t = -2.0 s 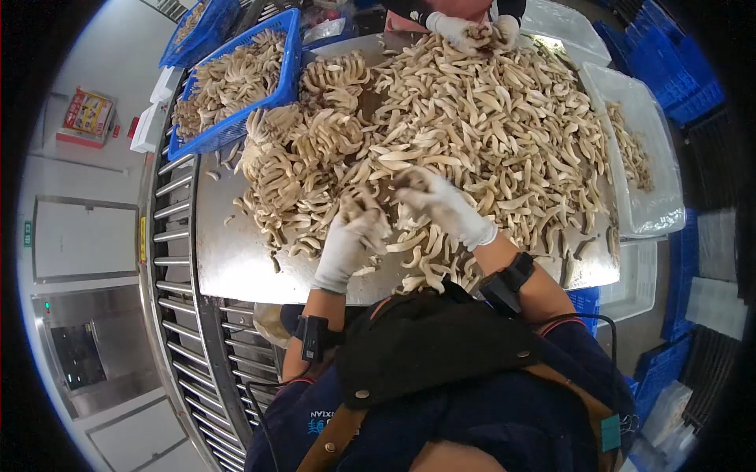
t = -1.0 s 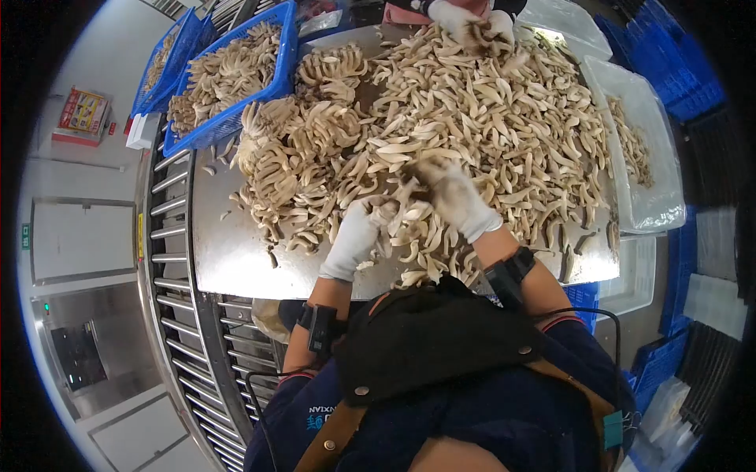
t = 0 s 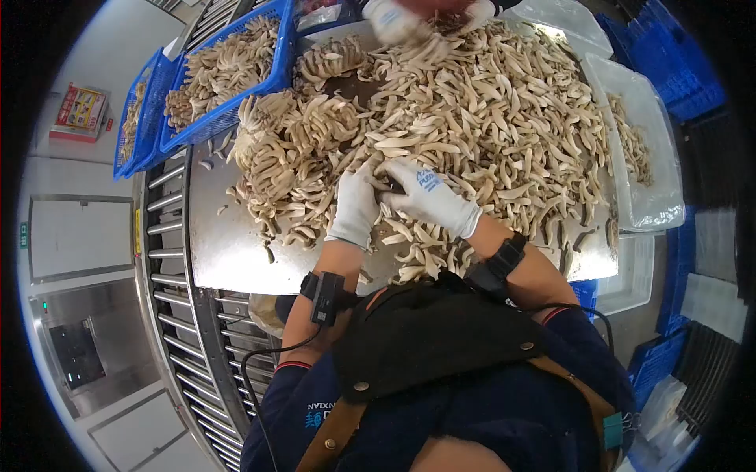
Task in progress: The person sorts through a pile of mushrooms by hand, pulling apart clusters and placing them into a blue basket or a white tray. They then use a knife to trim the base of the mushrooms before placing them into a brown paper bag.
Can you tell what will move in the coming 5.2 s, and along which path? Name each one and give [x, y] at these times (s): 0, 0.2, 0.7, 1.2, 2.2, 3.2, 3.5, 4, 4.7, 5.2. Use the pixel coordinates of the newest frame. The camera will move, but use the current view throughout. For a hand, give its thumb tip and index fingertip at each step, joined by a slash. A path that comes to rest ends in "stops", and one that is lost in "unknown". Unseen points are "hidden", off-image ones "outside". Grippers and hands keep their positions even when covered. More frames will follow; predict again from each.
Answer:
small mushroom cluster: [378, 179] [369, 183] [362, 195] [389, 205] [363, 182] [364, 186] [359, 179] [388, 193] hidden hidden
heap of loose mushroom stems: [428, 245] [428, 245] [428, 245] [428, 245] [428, 245] [428, 245] [428, 245] [428, 245] [411, 235] [416, 227]
left hand: [367, 155]/[371, 157] [349, 150]/[357, 147] [324, 158]/[362, 146] [366, 189]/[400, 186] [346, 183]/[373, 169] [371, 192]/[370, 169] [375, 188]/[369, 171] [391, 191]/[400, 183] [386, 186]/[386, 176] [384, 253]/[356, 215]
right hand: [386, 190]/[385, 169] [399, 166]/[395, 146] [425, 177]/[433, 147] [412, 228]/[390, 201] [394, 203]/[399, 180] [400, 175]/[396, 160] [406, 189]/[394, 173] [410, 176]/[405, 170] [419, 152]/[414, 133] [405, 279]/[392, 265]

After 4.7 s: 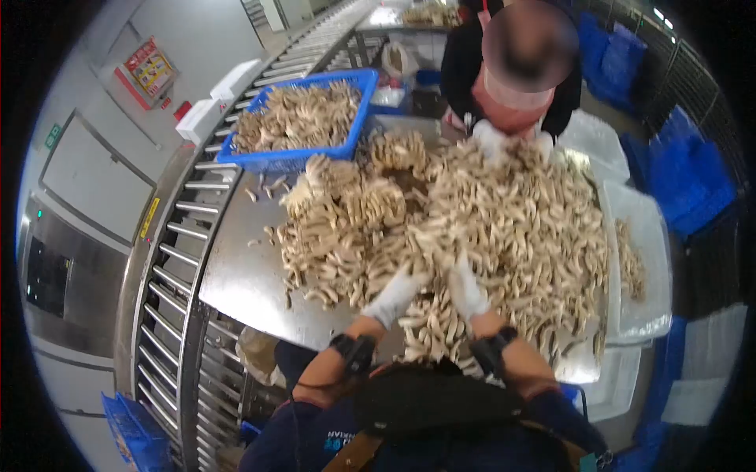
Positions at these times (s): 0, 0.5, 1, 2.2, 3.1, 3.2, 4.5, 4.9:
small mushroom cluster: hidden hidden hidden [389, 246] [416, 286] [408, 280] [419, 286] [424, 298]
heap of loose mushroom stems: [435, 319] [432, 314] [463, 249] [494, 271] [494, 271] [494, 271] hidden hidden
left hand: [423, 274]/[423, 266] [397, 331]/[382, 292] [425, 260]/[419, 243] [385, 266]/[374, 250] [418, 290]/[422, 285] [420, 291]/[424, 286] [427, 300]/[433, 290] [424, 303]/[427, 302]
right hand: [459, 253]/[456, 236] [414, 356]/[403, 342] [500, 265]/[504, 253] [399, 260]/[409, 248] [441, 305]/[443, 292] [442, 302]/[444, 290] [434, 290]/[434, 281] [432, 295]/[425, 282]

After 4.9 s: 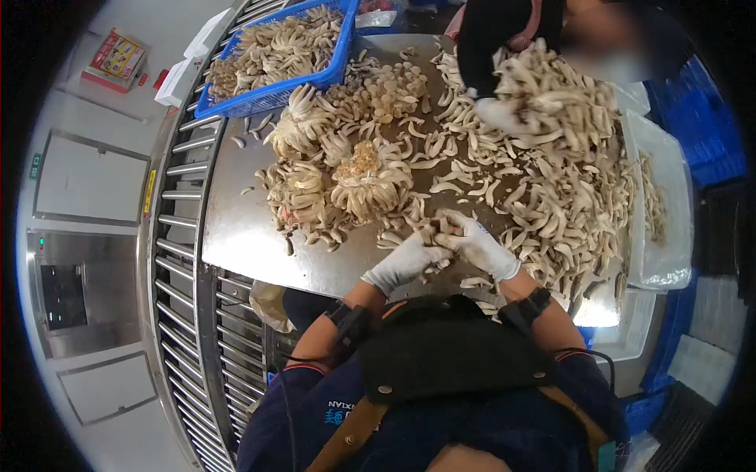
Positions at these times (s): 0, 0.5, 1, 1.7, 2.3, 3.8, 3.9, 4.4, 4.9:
cleaver with wooden handle: hidden hidden hidden hidden [497, 341] [537, 369] [555, 380] [579, 365] [518, 290]
large mushroom cluster: [371, 183] [371, 183] [371, 183] [358, 187] [337, 188] [334, 188] [333, 186] [313, 184] [210, 229]
heap of loose mushroom stems: hidden [467, 243] [478, 225] [536, 222] hidden hidden hidden hidden hidden
left hand: [435, 239]/[438, 238] [431, 222]/[425, 208] [458, 243]/[464, 208] [362, 158]/[359, 139] [328, 176]/[335, 171] [314, 187]/[328, 188] [312, 190]/[328, 190] [284, 195]/[304, 187] [198, 216]/[211, 194]
right hand: [443, 232]/[435, 215] [458, 212]/[480, 179] [496, 258]/[484, 245] [458, 299]/[455, 295] [494, 372]/[496, 372] [542, 388]/[546, 378] [563, 403]/[567, 391] [539, 397]/[567, 399] [485, 305]/[511, 302]

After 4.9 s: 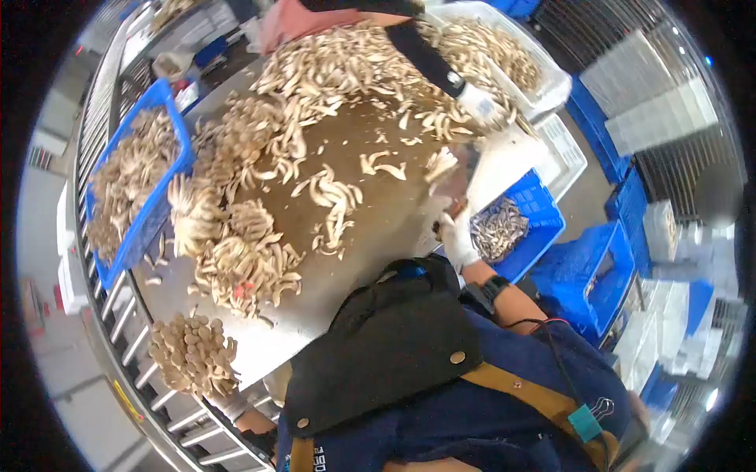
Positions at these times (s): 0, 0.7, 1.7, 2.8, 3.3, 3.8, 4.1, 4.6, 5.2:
cleaver with wooden handle: [455, 183] [261, 332] [317, 257] [292, 277] [291, 272] [285, 282] [276, 274] [260, 291] [252, 285]
large mushroom cluster: [193, 354] [236, 386] [243, 295] [246, 270] [248, 270] [257, 268] [225, 278] [226, 279] [232, 269]
left hand: [173, 348]/[168, 322] [237, 403]/[235, 383] [240, 295]/[207, 282] [239, 288]/[245, 275] [243, 282]/[251, 269] [260, 289]/[253, 270] [208, 294]/[179, 291] [268, 328]/[245, 328] [286, 323]/[263, 323]
right hand: [443, 216]/[459, 198] [293, 312]/[278, 303] [356, 269]/[351, 260] [323, 251]/[308, 247] [319, 250]/[304, 241] [307, 259]/[294, 255] [297, 258]/[289, 246] [275, 285]/[266, 269] [276, 278]/[264, 262]

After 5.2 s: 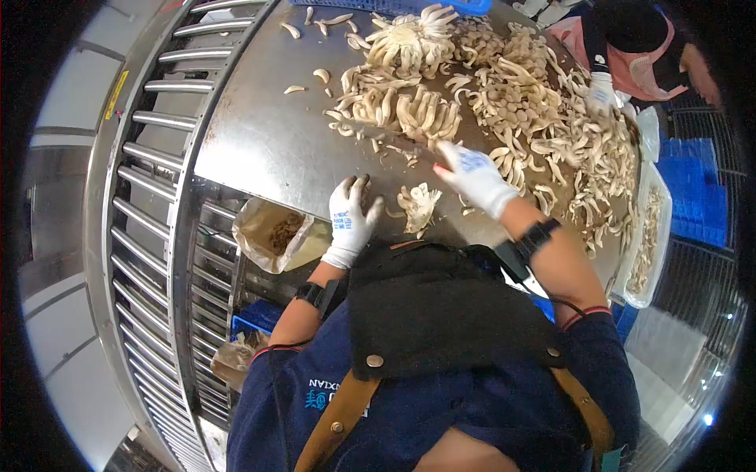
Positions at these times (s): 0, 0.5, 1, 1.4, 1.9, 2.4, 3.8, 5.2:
cleaver with wooden handle: [390, 142] [409, 185] [294, 189] [264, 128] stops
large mushroom cluster: [413, 116] [420, 125] [420, 125] [420, 125] [467, 130] [529, 181] [583, 219] [587, 227]
mushroom root base: [417, 208] [402, 203] [264, 237] hidden hidden hidden hidden hidden
small mushroom clump: hidden hidden hidden hidden hidden hidden [556, 256] [576, 254]
left hand: [381, 202]/[364, 177] [418, 228]/[402, 190] [286, 271]/[268, 260] [269, 208]/[253, 197] [455, 122]/[437, 109] [527, 184]/[521, 153] [571, 225]/[566, 233] [576, 258]/[575, 251]
right hand: [438, 171]/[441, 147] [442, 229]/[446, 219] [323, 224]/[338, 208] [292, 155]/[308, 133] [478, 156]/[487, 136] [517, 205]/[549, 178] [586, 248]/[581, 235] [575, 264]/[573, 254]

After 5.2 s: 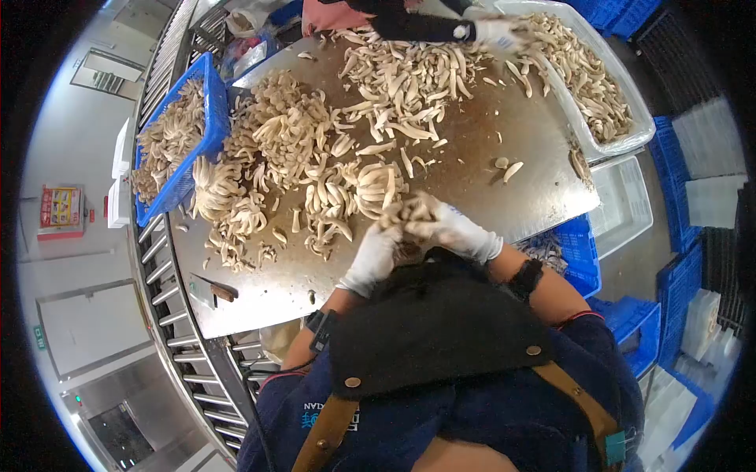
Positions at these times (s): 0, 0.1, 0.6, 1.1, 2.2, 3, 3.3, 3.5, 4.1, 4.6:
large mushroom cluster: [378, 189] [378, 189] [378, 189] [387, 195] [349, 200] [354, 199] [355, 197] [353, 191] [350, 188] [342, 185]
left hand: [405, 222]/[409, 212] [399, 222]/[402, 212] [407, 220]/[406, 213] [381, 196]/[366, 180] [353, 212]/[364, 200] [352, 198]/[350, 188] [346, 200]/[351, 189] [352, 192]/[365, 181] [348, 189]/[365, 183] [340, 185]/[356, 176]
right hand: [412, 227]/[407, 217] [413, 219]/[412, 211] [415, 211]/[412, 193] [435, 204]/[441, 188] [424, 222]/[415, 198] [403, 183]/[394, 175] [401, 193]/[396, 179] [391, 199]/[390, 160] [382, 193]/[374, 178] [363, 201]/[361, 190]

